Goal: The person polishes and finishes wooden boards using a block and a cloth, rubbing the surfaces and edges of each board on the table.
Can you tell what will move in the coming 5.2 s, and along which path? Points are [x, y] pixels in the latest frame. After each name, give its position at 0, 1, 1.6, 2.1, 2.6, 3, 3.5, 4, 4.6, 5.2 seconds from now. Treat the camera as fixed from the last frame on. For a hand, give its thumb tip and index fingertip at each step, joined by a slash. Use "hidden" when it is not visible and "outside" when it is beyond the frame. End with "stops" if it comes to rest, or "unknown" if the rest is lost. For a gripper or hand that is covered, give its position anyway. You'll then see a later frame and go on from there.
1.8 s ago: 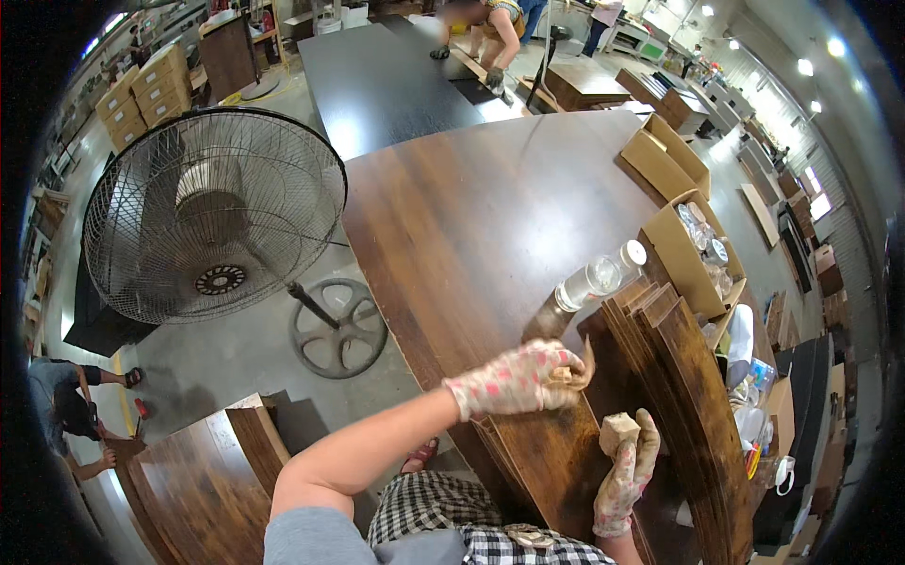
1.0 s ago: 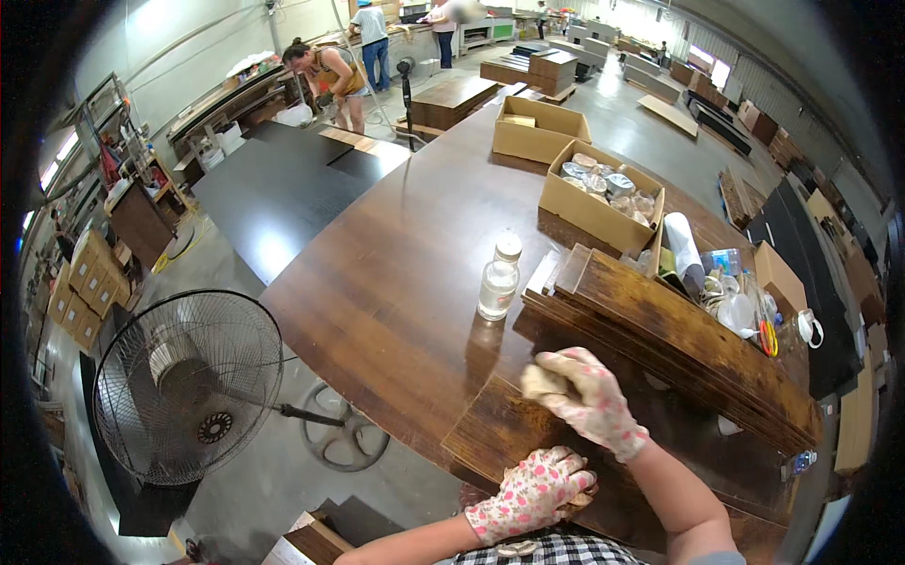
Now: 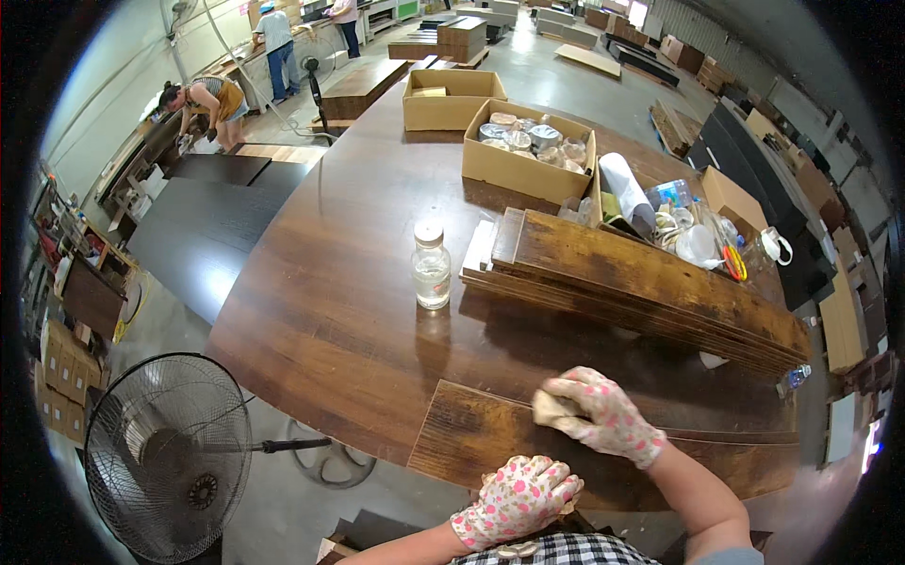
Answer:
small tan sanding block: [552, 407] [642, 427] [635, 432] [736, 447] [744, 450] [680, 422] [711, 419] [756, 419] [731, 428] [785, 422]
stained tan cloth: [568, 503] [565, 515] hidden hidden [657, 507] [662, 513] [672, 512] [660, 517] [706, 503] [739, 489]
long dark wooden board: [601, 463] [601, 463] [601, 463] [601, 463] [607, 476] [582, 461] [610, 460] stops
left hand: [570, 504]/[573, 485] [573, 517]/[577, 497] [592, 522]/[600, 502] [648, 519]/[659, 500] [652, 516]/[665, 491] [660, 515]/[672, 494] [672, 514]/[677, 499] [664, 514]/[673, 499] [684, 509]/[691, 493] [741, 492]/[744, 479]
right hand: [552, 424]/[546, 388] [624, 438]/[634, 409] [639, 446]/[655, 419] [729, 457]/[746, 438] [741, 461]/[754, 438] [678, 437]/[687, 411] [701, 430]/[704, 411] [744, 422]/[745, 419] [735, 434]/[736, 429] [782, 429]/[781, 426]

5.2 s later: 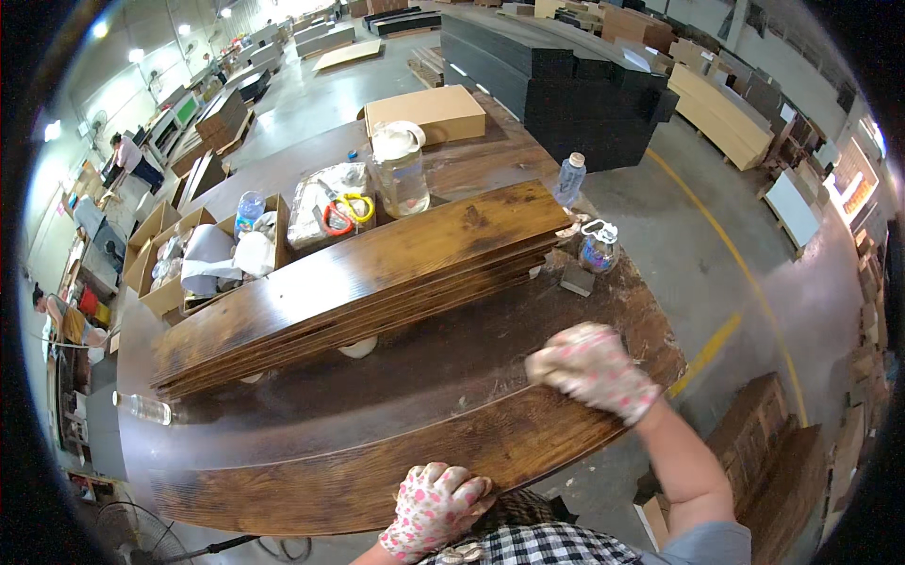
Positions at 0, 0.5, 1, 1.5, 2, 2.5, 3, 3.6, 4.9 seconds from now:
small tan sanding block: [543, 367] [628, 326] [620, 358] [652, 436] [620, 423] [525, 473] [410, 520] [419, 511] [168, 520]
stained tan cloth: [478, 501] [471, 501] [472, 500] [463, 496] [462, 502] [378, 556] outside outside hidden
left hand: [488, 503]/[485, 484] [484, 503]/[482, 487] [481, 494]/[482, 484] [475, 494]/[479, 478] [473, 499]/[479, 487] [392, 553]/[390, 545] outside/[385, 562] outside/[379, 564] [260, 564]/[261, 555]
right hand: [537, 382]/[536, 377] [613, 345]/[610, 343] [618, 374]/[623, 340] [650, 443]/[654, 415] [603, 442]/[634, 412] [516, 491]/[539, 468] [416, 529]/[424, 512] [410, 517]/[419, 502] [177, 528]/[166, 513]

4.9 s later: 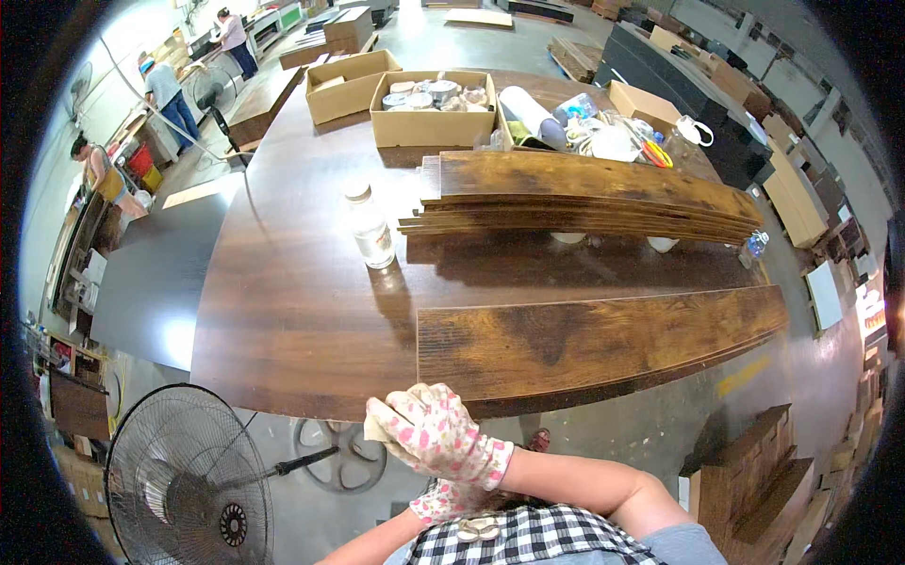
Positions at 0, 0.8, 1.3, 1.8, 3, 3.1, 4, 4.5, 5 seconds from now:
small tan sanding block: [380, 422] [663, 369] [786, 326] [766, 255] [765, 281] [763, 280] [770, 290] hidden hidden
stained tan cloth: hidden [575, 434] [730, 369] [738, 346] [742, 327] [738, 327] [339, 375] [463, 382] [352, 387]
long dark wooden board: [608, 340] [608, 340] [608, 340] [645, 360] [734, 321] [734, 321] [643, 346] [583, 348] [547, 349]
left hand: [504, 477]/[511, 461] [598, 443]/[597, 423] [735, 372]/[734, 364] [733, 341]/[737, 320] [755, 362]/[760, 342] [750, 364]/[756, 341] [342, 369]/[320, 364] [528, 372]/[506, 343] [391, 336]/[356, 318]
right hand: [396, 435]/[388, 408] [653, 385]/[672, 354] [778, 326]/[786, 317] [770, 259]/[767, 250] [771, 282]/[760, 265] [772, 283]/[761, 266] [785, 286]/[779, 276] unknown

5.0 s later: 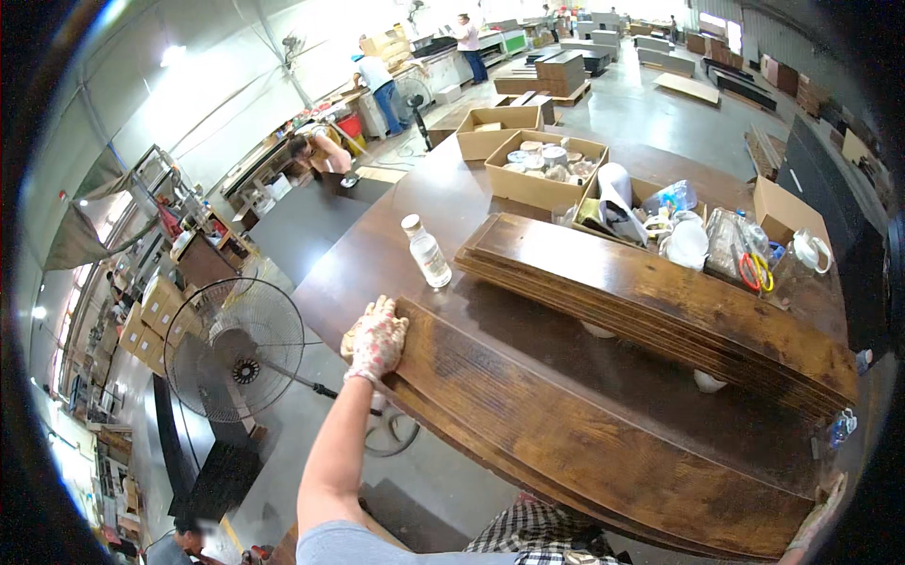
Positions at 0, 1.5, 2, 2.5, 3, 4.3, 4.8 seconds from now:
small tan sanding block: hidden [829, 491] [829, 496] [751, 547] [765, 526] [779, 493] [791, 483]
stained tan cloth: [359, 339] [599, 406] [721, 458] [793, 482] [802, 508] [674, 438] [410, 313]
long dark wooden board: [573, 431] [612, 502] [640, 492] [558, 472] stops
left hand: [403, 325]/[391, 302] [630, 468]/[656, 426] [798, 505]/[813, 478] [756, 513]/[774, 518] [800, 510]/[801, 511] [650, 482]/[668, 447] [412, 333]/[409, 312]

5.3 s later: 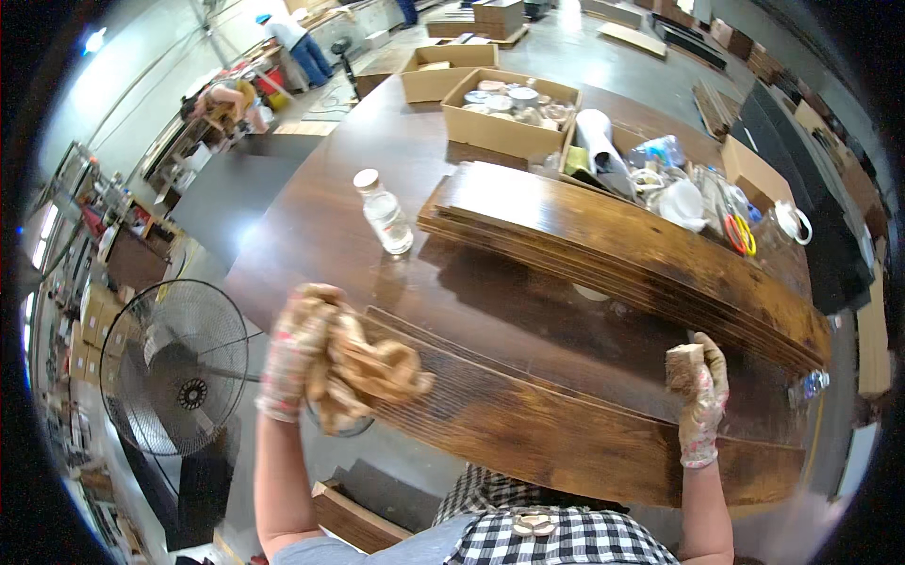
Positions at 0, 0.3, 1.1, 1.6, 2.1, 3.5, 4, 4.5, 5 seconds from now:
small tan sanding block: [684, 367] [653, 371] [646, 361] [597, 354] [595, 357] [592, 359] [587, 359] [587, 360] [593, 356]
stained tan cloth: [361, 370] [437, 407] [415, 386] [344, 176] [354, 185] [370, 196] [315, 251] [309, 264] [318, 212]
clear bottle with white cap: [385, 215] [385, 215] [385, 215] [385, 215] [384, 220] [386, 224] [368, 239] [353, 233] [367, 247]
left hand: [331, 310]/[334, 296] [442, 417]/[408, 362] [421, 395]/[410, 351] [340, 179]/[345, 160] [343, 193]/[359, 165] [375, 198]/[373, 176] [318, 205]/[313, 204] [299, 222]/[300, 225] [337, 214]/[334, 199]
right hand: [701, 358]/[697, 337] [672, 363]/[663, 338] [665, 353]/[659, 332] [609, 348]/[615, 323] [611, 346]/[610, 332] [605, 355]/[605, 332] [600, 354]/[599, 332] [601, 353]/[599, 333] [605, 348]/[602, 328]

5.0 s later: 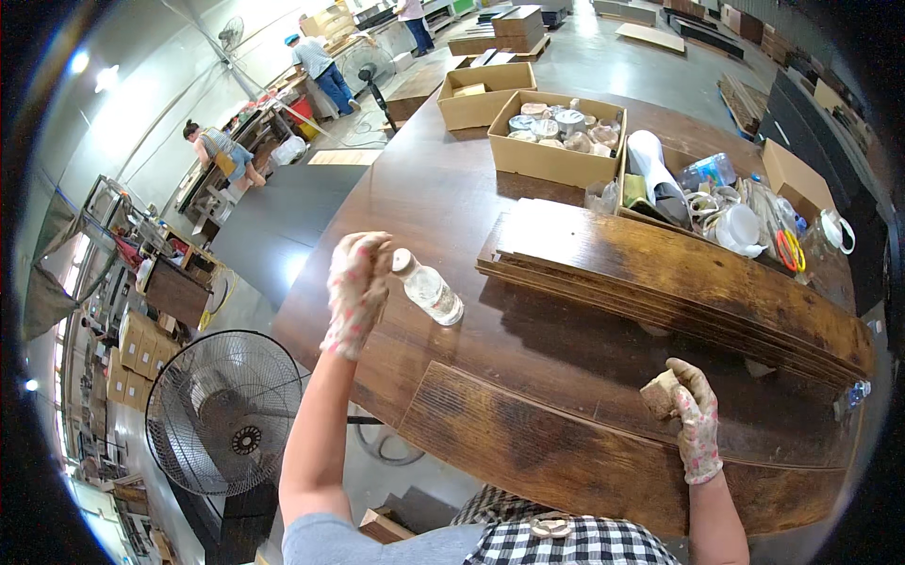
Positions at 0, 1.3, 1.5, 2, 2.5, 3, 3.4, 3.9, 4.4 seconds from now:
small tan sanding block: [660, 394] [651, 388] [660, 384] [653, 386] [651, 385] [653, 379] [664, 371] [798, 444] [788, 434]
stained tan cloth: [376, 260] [433, 369] [433, 361] [460, 417] [463, 402] [517, 406] [482, 422] [560, 398] [517, 397]
left hand: [396, 261]/[392, 245] [437, 367]/[438, 343] [429, 364]/[436, 346] [463, 404]/[467, 376] [527, 449]/[548, 410] [569, 464]/[592, 419] [546, 507]/[543, 439] [593, 467]/[615, 418] [562, 446]/[566, 401]
right hand: [673, 387]/[669, 365] [668, 382]/[669, 351] [674, 374]/[676, 345] [668, 379]/[671, 348] [665, 381]/[668, 349] [670, 375]/[683, 341] [681, 363]/[697, 335] [808, 438]/[822, 414] [800, 434]/[815, 411]

